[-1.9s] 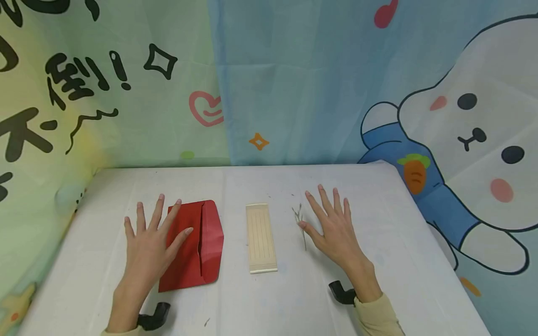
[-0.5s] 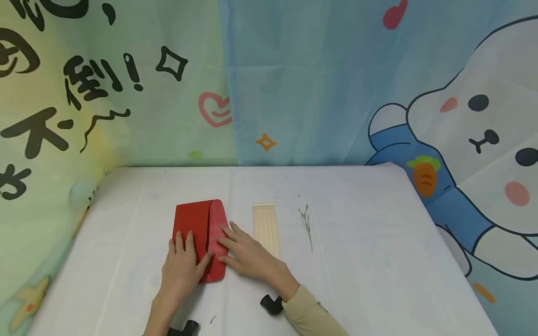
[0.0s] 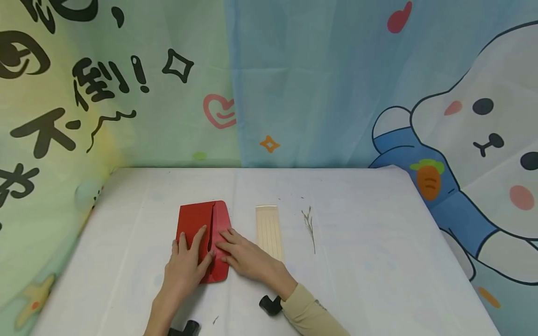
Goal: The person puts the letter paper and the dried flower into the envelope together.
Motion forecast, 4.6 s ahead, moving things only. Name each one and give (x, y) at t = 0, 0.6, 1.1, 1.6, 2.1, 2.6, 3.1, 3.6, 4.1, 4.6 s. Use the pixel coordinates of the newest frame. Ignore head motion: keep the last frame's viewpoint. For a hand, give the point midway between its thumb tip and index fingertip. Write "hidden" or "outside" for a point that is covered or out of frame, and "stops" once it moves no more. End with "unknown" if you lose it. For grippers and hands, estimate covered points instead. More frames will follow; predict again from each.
folded cream letter paper: (270, 239) (270, 239) (270, 239) (270, 239) (270, 240) (266, 240) (245, 238) (224, 239) (215, 240) (211, 240)
left hand: (221, 239) (226, 251) (225, 257) stops
right hand: (233, 247) (233, 248) (236, 244) (281, 228) (281, 234) (285, 226) (264, 224) (246, 225) (232, 228) (224, 230)

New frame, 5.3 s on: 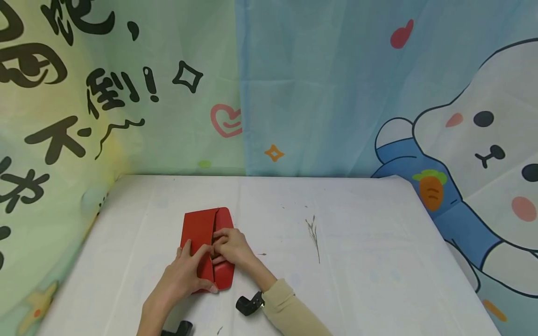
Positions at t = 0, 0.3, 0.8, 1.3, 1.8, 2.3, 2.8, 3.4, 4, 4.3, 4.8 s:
dried flower sprig: (314, 237) (314, 237) (314, 237) (314, 237) (314, 237) (314, 237) (315, 235) (315, 235) (313, 234) (310, 234) (302, 235)
right hand: (227, 239) (227, 239) (230, 239) (253, 239) (278, 237) (302, 236) (327, 233) (327, 238) (325, 238) (321, 237) (313, 238)

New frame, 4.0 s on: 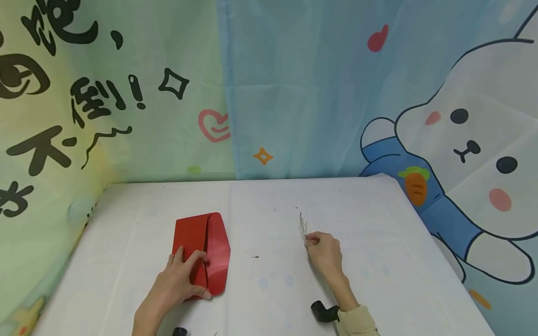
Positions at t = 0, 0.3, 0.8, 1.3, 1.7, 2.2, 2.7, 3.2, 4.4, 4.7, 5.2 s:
dried flower sprig: (304, 234) (301, 234) (294, 236) (286, 236) (279, 236) (269, 238) (263, 239) (255, 240) (235, 242) (230, 242) (218, 243)
right hand: (316, 237) (313, 237) (305, 238) (299, 239) (291, 239) (282, 241) (275, 243) (267, 242) (248, 245) (242, 246) (231, 247)

